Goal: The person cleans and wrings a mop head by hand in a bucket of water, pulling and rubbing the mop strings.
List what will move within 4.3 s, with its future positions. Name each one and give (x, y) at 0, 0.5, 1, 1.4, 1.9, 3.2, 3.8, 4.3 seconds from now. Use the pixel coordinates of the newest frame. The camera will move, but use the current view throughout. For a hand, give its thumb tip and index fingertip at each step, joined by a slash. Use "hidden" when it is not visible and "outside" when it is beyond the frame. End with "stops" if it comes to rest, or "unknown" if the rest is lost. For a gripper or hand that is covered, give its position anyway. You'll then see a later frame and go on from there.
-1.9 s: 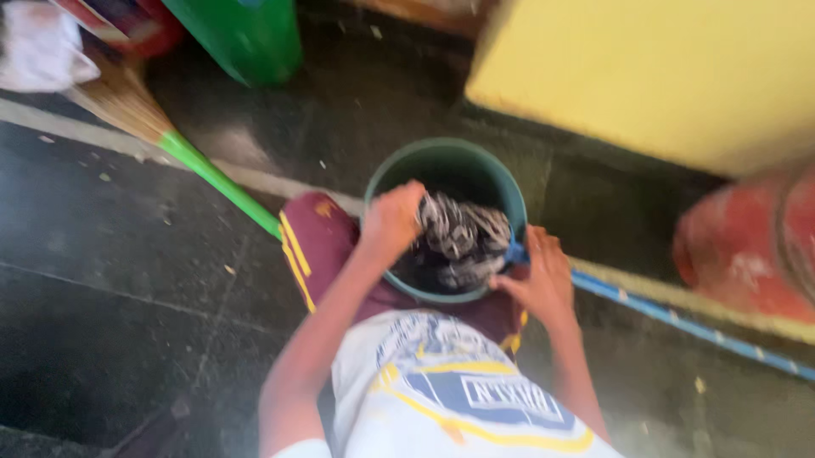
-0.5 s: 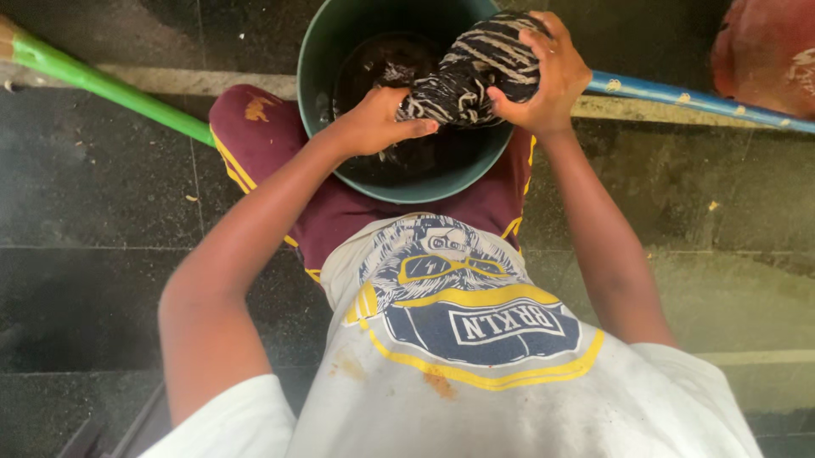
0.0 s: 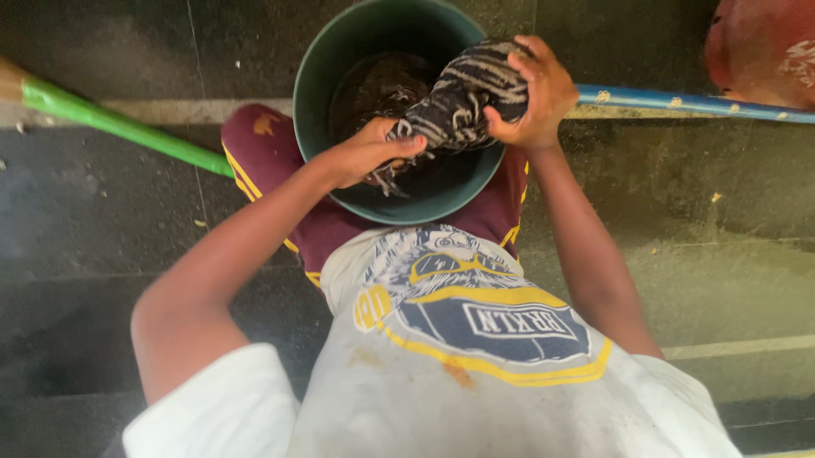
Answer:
string mop with blue handle: (535, 92) (524, 85) (516, 124) (535, 135) (529, 165) (515, 146) stops
left hand: (425, 140)/(423, 146) (454, 121)/(439, 54) (475, 132)/(470, 50) (479, 129)/(509, 138) (483, 110)/(517, 131) (405, 197)/(430, 152) (395, 194)/(424, 175) (396, 179)/(420, 147)
right hand: (482, 104)/(515, 57) (473, 95)/(510, 45) (457, 121)/(458, 59) (498, 86)/(498, 56) (497, 172)/(522, 80) (518, 138)/(529, 134) (517, 132)/(526, 132) (509, 133)/(520, 126)

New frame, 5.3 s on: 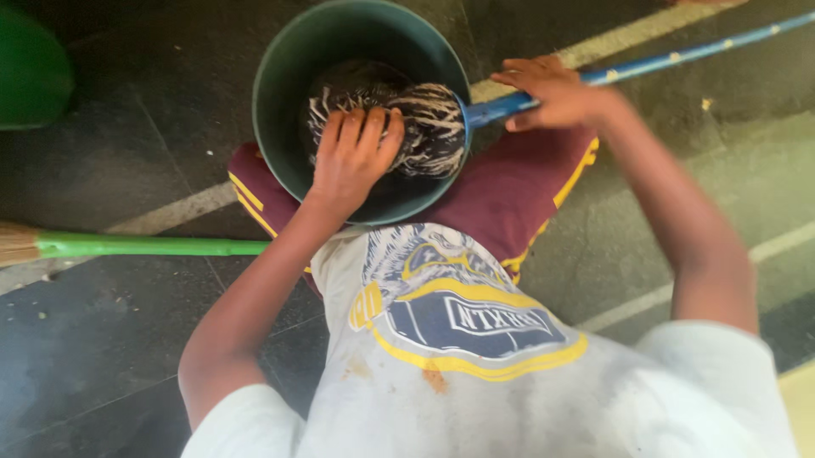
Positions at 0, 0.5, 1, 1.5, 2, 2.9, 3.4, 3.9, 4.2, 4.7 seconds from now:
string mop with blue handle: (479, 114) (487, 126) (477, 132) (487, 128) (490, 139) (491, 142) (486, 128) (493, 109) (492, 103) (492, 121)
left hand: (385, 139)/(396, 109) (395, 136)/(406, 111) (390, 124)/(399, 110) (386, 131)/(400, 90) (392, 147)/(399, 121) (377, 170)/(402, 128) (397, 136)/(396, 104) (392, 105)/(397, 86) (390, 107)/(394, 82) (382, 120)/(388, 101)
right hand: (515, 132)/(502, 79) (523, 150)/(493, 152) (492, 141)/(486, 111) (501, 122)/(507, 103) (507, 137)/(515, 115) (506, 128)/(511, 122) (497, 115)/(505, 105) (459, 146)/(472, 66) (480, 151)/(494, 54) (560, 160)/(561, 148)

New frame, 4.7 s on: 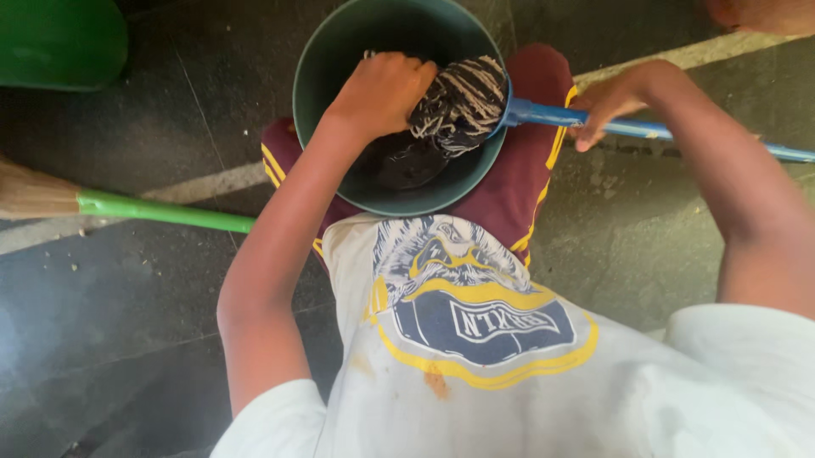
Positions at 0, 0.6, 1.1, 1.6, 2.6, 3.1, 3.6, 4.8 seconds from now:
string mop with blue handle: (517, 112) (499, 139) (495, 125) (508, 149) (509, 109) (499, 114) (502, 104) (518, 86)
left hand: (408, 107)/(416, 88) (398, 101)/(414, 86) (401, 134)/(409, 92) (417, 163)/(429, 120) (421, 132)/(427, 91) (402, 143)/(425, 105) (403, 135)/(414, 83) (440, 97)/(445, 71)
right hand: (584, 154)/(585, 142) (546, 181)/(540, 166) (543, 154)/(554, 136) (551, 159)/(558, 152) (560, 140)/(570, 120) (552, 141)/(562, 121) (553, 129)/(563, 111) (389, 97)/(394, 80)

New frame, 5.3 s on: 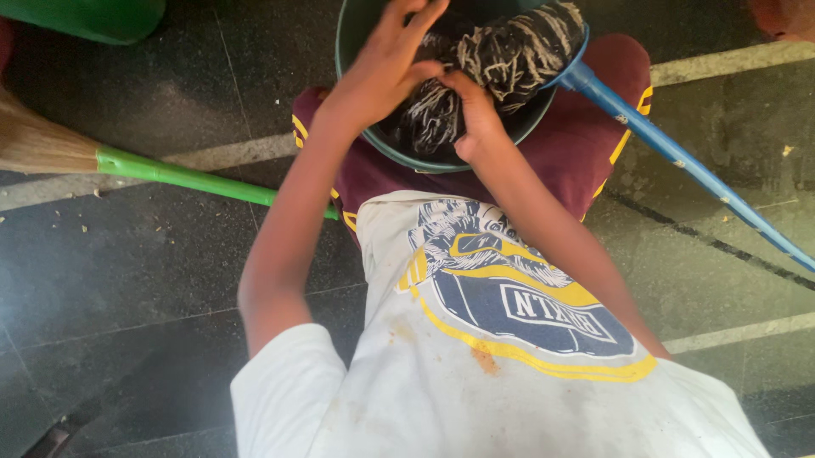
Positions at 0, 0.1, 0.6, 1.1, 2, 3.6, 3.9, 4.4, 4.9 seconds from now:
string mop with blue handle: (576, 75) (582, 78) (578, 80) (576, 84) (569, 81) (568, 87) (561, 88) stops
left hand: (432, 72)/(440, 12) (396, 82)/(433, 40) (419, 91)/(467, 93) (398, 38)/(454, 21) (457, 94)/(464, 73) outside (346, 6)/outside (327, 77)/(315, 1) (429, 87)/(408, 12)
right hand: (444, 75)/(437, 71) (448, 75)/(439, 75) (452, 76)/(439, 76) (449, 75)/(439, 77) (464, 67)/(447, 72) (439, 62)/(428, 34) (445, 70)/(429, 34) (431, 78)/(432, 32) (424, 82)/(430, 13)

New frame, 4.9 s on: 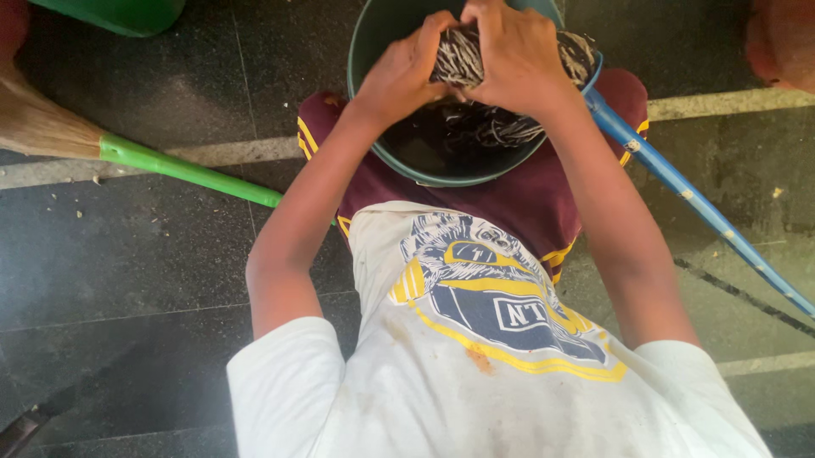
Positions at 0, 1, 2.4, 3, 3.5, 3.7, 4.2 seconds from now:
string mop with blue handle: (595, 106) (566, 116) (542, 123) (542, 119) (530, 138) (532, 145) (552, 132)
left hand: (463, 95)/(453, 19) (428, 69)/(422, 95) (417, 103)/(411, 112) (427, 118)/(406, 98) (449, 122)/(485, 108) (449, 94)/(485, 69) (451, 81)/(459, 73)
right hand: (459, 90)/(476, 23) (638, 196)/(647, 199) (582, 156)/(616, 103) (448, 141)/(441, 90) (454, 130)/(456, 81) (454, 136)/(460, 69) (584, 184)/(586, 117)

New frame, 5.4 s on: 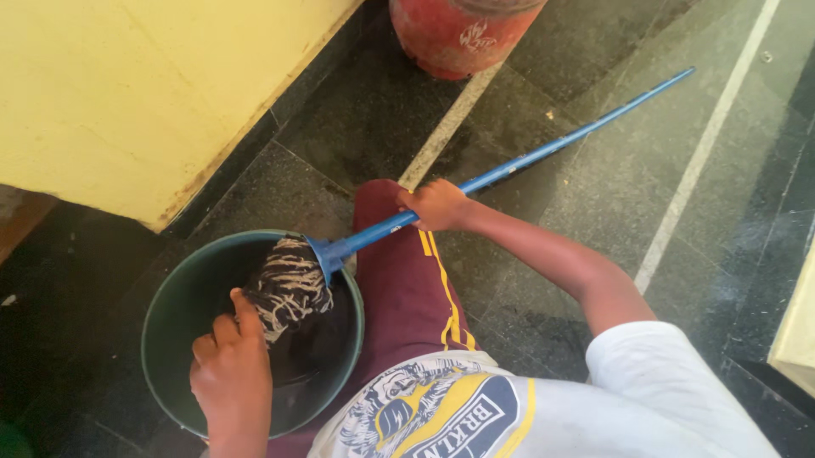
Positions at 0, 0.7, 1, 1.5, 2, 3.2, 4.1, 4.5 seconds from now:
string mop with blue handle: (331, 253) (380, 201) (379, 204) (382, 195) (385, 192) (376, 194) stops
left hand: (250, 343)/(236, 301) (303, 289)/(289, 257) (317, 301)/(308, 268) (330, 288)/(311, 247) (332, 278)/(305, 255) (321, 300)/(293, 276) (270, 314)/(310, 297) (280, 313)/(327, 303)
right hand: (407, 217)/(409, 207) (454, 159)/(457, 150) (450, 158)/(454, 148) (452, 151)/(455, 142) (454, 157)/(458, 144) (454, 146)/(459, 138) (458, 143)/(458, 138) (457, 154)/(458, 145)

